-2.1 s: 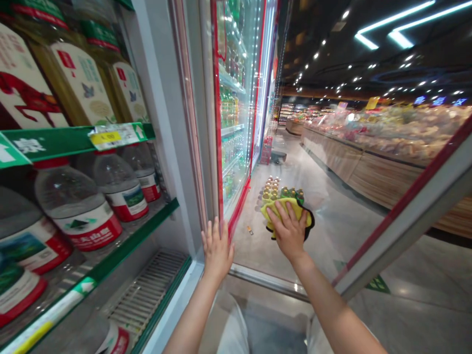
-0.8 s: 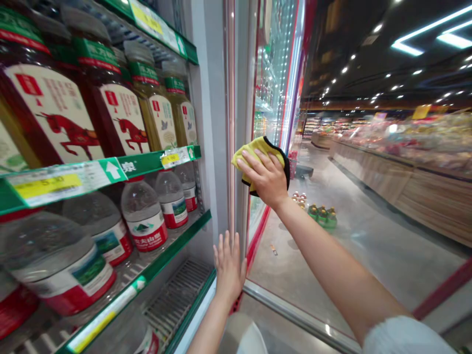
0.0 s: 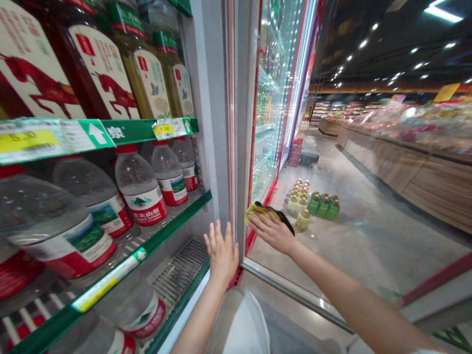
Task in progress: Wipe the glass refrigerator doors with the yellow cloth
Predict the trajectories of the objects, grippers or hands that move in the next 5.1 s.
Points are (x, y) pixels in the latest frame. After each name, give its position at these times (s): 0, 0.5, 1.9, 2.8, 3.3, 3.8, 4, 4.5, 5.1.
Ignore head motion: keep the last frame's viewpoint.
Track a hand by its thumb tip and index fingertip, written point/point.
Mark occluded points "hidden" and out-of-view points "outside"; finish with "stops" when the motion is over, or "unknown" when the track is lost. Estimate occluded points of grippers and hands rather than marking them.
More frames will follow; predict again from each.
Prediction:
yellow cloth with black trim: (268, 216) (271, 235) (325, 245) (385, 253) (372, 255) (388, 241) (396, 211) (386, 217) (350, 237)
right hand: (259, 230)/(248, 223) (262, 245)/(254, 239) (317, 256)/(301, 247) (369, 250)/(365, 235) (373, 248)/(389, 239) (397, 243)/(411, 230) (402, 214)/(432, 204) (371, 216)/(399, 208) (342, 235)/(363, 229)

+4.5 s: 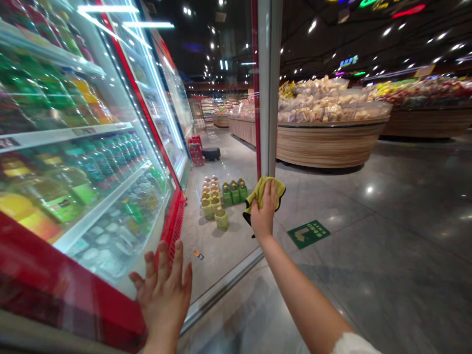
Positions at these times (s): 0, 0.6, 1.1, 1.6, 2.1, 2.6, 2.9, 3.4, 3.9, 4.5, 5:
yellow cloth with black trim: (264, 198) (251, 233) (247, 243) (242, 238) (222, 252) (203, 251) (194, 285) (162, 332) (164, 345) (195, 310) (224, 272)
left hand: (185, 265)/(177, 246) (190, 266)/(177, 243) (189, 267)/(177, 244) (167, 300)/(156, 273) (161, 303)/(156, 277) outside/(104, 326) outside outside outside (143, 352)/(115, 334) (176, 315)/(162, 297)
right hand: (255, 203)/(267, 185) (245, 235)/(256, 218) (238, 248)/(239, 229) (232, 246)/(233, 228) (210, 268)/(201, 258) (185, 272)/(179, 259) (187, 297)/(167, 304) (159, 346)/outside outside (196, 316)/(168, 339) (219, 282)/(203, 285)

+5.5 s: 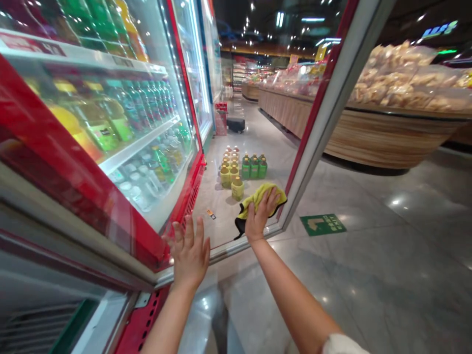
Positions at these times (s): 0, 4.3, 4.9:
yellow cloth with black trim: (260, 206) (273, 228) (297, 204)
left hand: (207, 238)/(201, 220) (205, 253)/(206, 233) (208, 253)/(208, 235)
right hand: (253, 206)/(268, 192) (281, 211)/(284, 207) (304, 194)/(313, 187)

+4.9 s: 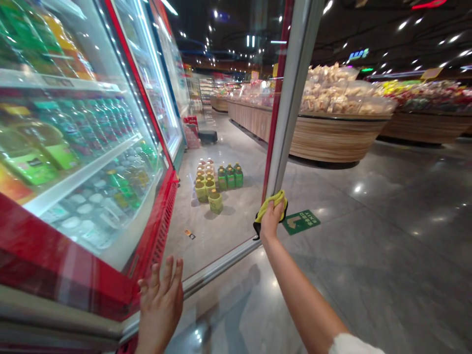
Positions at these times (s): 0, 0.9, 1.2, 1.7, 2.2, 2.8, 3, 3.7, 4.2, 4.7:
yellow cloth with black trim: (271, 210) (266, 220) (270, 195) (279, 203) (306, 211) hidden hidden hidden hidden hidden
red-framed glass refrigerator door: (155, 138) (155, 138) (155, 138) (147, 119) (151, 25) hidden hidden hidden hidden hidden
left hand: (185, 283)/(181, 263) (211, 270)/(221, 249) (208, 266)/(213, 245) (229, 259)/(230, 240) (315, 197)/(329, 160) unknown
right hand: (274, 200)/(282, 192) (267, 211)/(275, 204) (269, 192)/(274, 179) (287, 188)/(284, 179) (307, 202)/(302, 184) unknown

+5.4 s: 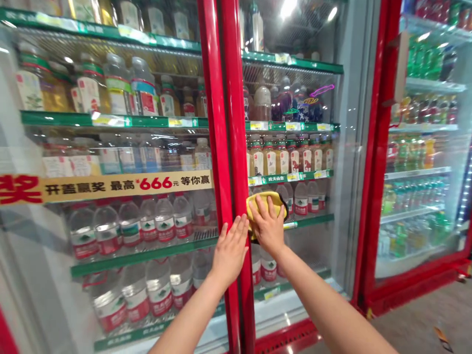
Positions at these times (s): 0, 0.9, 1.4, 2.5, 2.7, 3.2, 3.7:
yellow cloth with black trim: (265, 209) (280, 250) (307, 315) (272, 336) (273, 348) (299, 336) (309, 327)
red-framed glass refrigerator door: (302, 152) (294, 222) stops
left hand: (247, 245)/(249, 221) (244, 245)/(245, 221) (255, 294)/(253, 275) (260, 307)/(258, 288) (261, 315)/(258, 294) (258, 315)/(256, 292) (260, 328)/(264, 305)
right hand: (255, 223)/(250, 207) (274, 267)/(263, 259) (303, 326)/(288, 329) outside outside (295, 349)/(283, 353) (305, 340)/(293, 341)

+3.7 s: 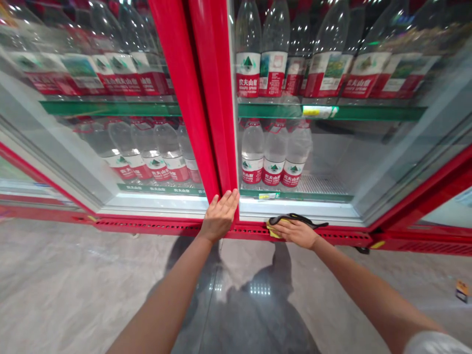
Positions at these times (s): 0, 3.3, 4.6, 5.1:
yellow cloth with black trim: (288, 226) (376, 202) (348, 216) (355, 214)
left hand: (231, 211)/(239, 194) (282, 223)/(304, 220) (273, 223)/(295, 216) (267, 223)/(289, 219)
right hand: (279, 233)/(266, 230) (369, 197)/(396, 190) (345, 196)/(354, 192) (348, 219)/(339, 205)

